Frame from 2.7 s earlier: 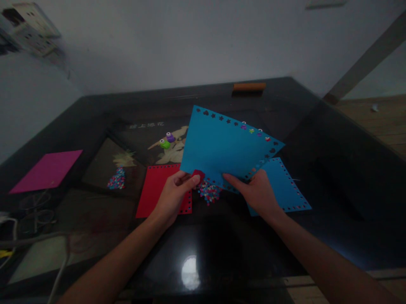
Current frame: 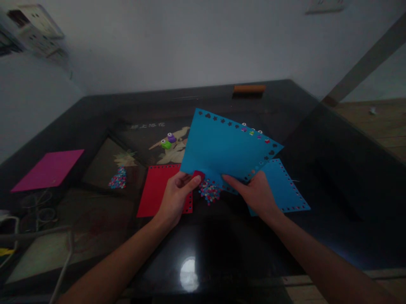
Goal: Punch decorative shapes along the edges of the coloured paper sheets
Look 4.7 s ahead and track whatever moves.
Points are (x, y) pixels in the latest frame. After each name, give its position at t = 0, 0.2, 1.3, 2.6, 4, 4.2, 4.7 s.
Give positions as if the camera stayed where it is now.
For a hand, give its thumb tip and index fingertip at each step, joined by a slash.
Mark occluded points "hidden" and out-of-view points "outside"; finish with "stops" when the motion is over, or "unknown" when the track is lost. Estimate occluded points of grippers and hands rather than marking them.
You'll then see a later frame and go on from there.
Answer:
blue paper sheet: (227, 149) (227, 148) (231, 150) (234, 147) (279, 133) (307, 144) (286, 173)
red craft punch: (199, 177) (199, 177) (205, 181) (200, 182) (201, 178) (202, 178) (223, 154)
left hand: (202, 175)/(202, 171) (202, 176)/(203, 170) (208, 180)/(207, 179) (202, 180)/(205, 187) (208, 186)/(208, 175) (209, 186)/(208, 176) (224, 160)/(224, 153)
right hand: (223, 175)/(222, 178) (223, 175)/(221, 176) (229, 169)/(229, 171) (232, 165)/(236, 171) (294, 138)/(288, 134) (318, 149)/(315, 145) (304, 164)/(297, 163)

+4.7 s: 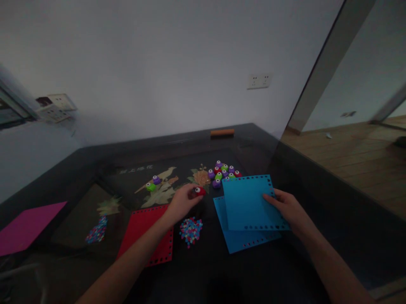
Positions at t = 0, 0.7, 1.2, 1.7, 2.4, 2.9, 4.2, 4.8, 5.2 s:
blue paper sheet: (252, 203) (252, 208) (248, 212) (244, 214) (244, 215) stops
red craft punch: (199, 192) (207, 179) stops
left hand: (201, 197)/(202, 189) (208, 184)/(210, 177) (209, 202)/(214, 197) (221, 231)/(222, 212) (228, 240)/(225, 213) (228, 241)/(225, 214) (209, 221)/(214, 209) (137, 214)/(143, 208) (143, 225)/(144, 207)
right hand: (261, 193)/(259, 192) (259, 197)/(260, 192) (256, 200)/(255, 194) (251, 203)/(251, 197) (251, 205)/(251, 198) (251, 206)/(251, 198) (258, 199)/(258, 198) (236, 197)/(234, 197) (169, 211)/(173, 205)

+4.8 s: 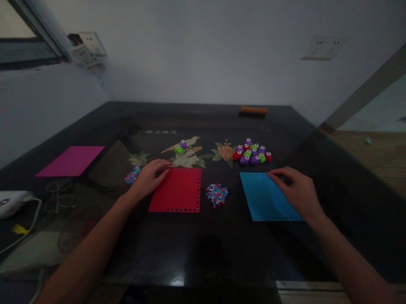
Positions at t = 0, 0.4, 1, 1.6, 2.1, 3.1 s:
red paper sheet: (178, 189) (177, 190) (177, 190) (177, 187) (176, 185) (185, 159)
left hand: (169, 169)/(173, 166) (173, 180)/(173, 165) (173, 188)/(171, 169) (171, 177)/(170, 165) (169, 174)/(169, 176) (178, 179)/(173, 187)
right hand: (270, 175)/(267, 175) (198, 174)/(201, 170) (194, 183)/(196, 168) (194, 182)/(196, 167) (196, 172)/(196, 163) (200, 154)/(202, 155)

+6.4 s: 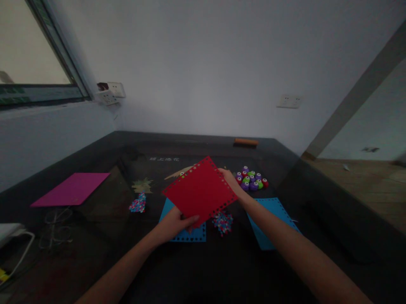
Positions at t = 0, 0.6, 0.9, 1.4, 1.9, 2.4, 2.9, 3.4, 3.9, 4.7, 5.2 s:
red paper sheet: (200, 192) (205, 183) (203, 184) (203, 186) (206, 188) (208, 190) stops
purple craft punch: hidden (236, 205) (233, 207) (231, 214) stops
left hand: (201, 216)/(196, 219) (218, 205)/(215, 217) (218, 209)/(215, 223) (218, 214)/(217, 224) (217, 217)/(215, 230) (218, 219)/(217, 232) (218, 220)/(217, 232) (218, 220)/(217, 232) (219, 221)/(218, 232) (219, 221)/(218, 232) (216, 219)/(214, 230)
right hand: (211, 175)/(210, 172) (233, 210)/(232, 200) (233, 208)/(229, 203) (229, 216)/(226, 208) (226, 219)/(225, 211) (226, 221)/(224, 213) (226, 220)/(225, 214) (225, 220)/(225, 214) stops

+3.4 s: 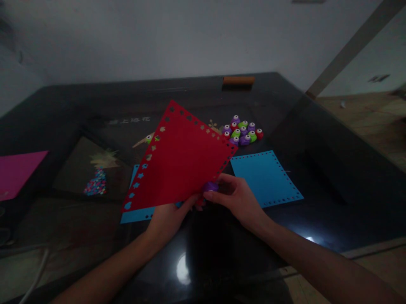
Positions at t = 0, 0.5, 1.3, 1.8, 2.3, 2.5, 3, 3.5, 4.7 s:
red paper sheet: (181, 157) (181, 156) (181, 155) (180, 158) (177, 155) (175, 155) (167, 152) stops
purple craft punch: (211, 187) (211, 186) (212, 185) (212, 186) (209, 186) (209, 186) (210, 181) (216, 176) (211, 183)
left hand: (195, 193)/(196, 204) (197, 193)/(197, 205) (197, 193)/(198, 203) (194, 190)/(194, 201) (193, 189)/(191, 200) (193, 188)/(191, 198) (189, 183)/(190, 193) (188, 182)/(191, 194) (186, 180)/(188, 189)
right hand: (203, 195)/(204, 185) (202, 193)/(203, 185) (203, 191)/(203, 184) (202, 192)/(202, 183) (201, 194)/(201, 183) (200, 195)/(201, 182) (207, 184)/(203, 176) (222, 163)/(208, 176) (208, 186)/(203, 176)

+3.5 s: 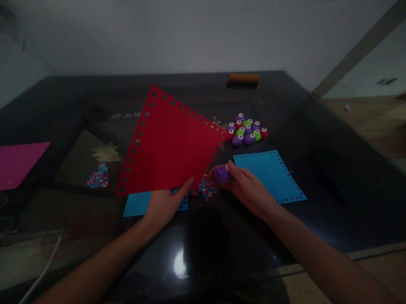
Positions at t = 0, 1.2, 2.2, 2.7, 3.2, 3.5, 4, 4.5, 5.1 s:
red paper sheet: (171, 145) (171, 145) (175, 151) (182, 153) (191, 158) (191, 159) (204, 160) (229, 181) (237, 180)
purple craft punch: (222, 173) (217, 180) (236, 163) (280, 124) (274, 132) (273, 132) (278, 132) stops
left hand: (191, 178)/(194, 191) (190, 177)/(191, 185) (192, 179)/(190, 193) (195, 181)/(191, 198) (194, 182)/(193, 176) (194, 182)/(193, 177) (203, 188)/(200, 181) (217, 208)/(214, 201) (212, 199)/(211, 205)
right hand: (227, 160)/(212, 173) (212, 183)/(207, 173) (229, 171)/(230, 156) (274, 128)/(274, 117) (270, 134)/(271, 129) (270, 133)/(270, 128) (275, 154)/(269, 150) (258, 176)/(256, 166) (260, 171)/(260, 163)

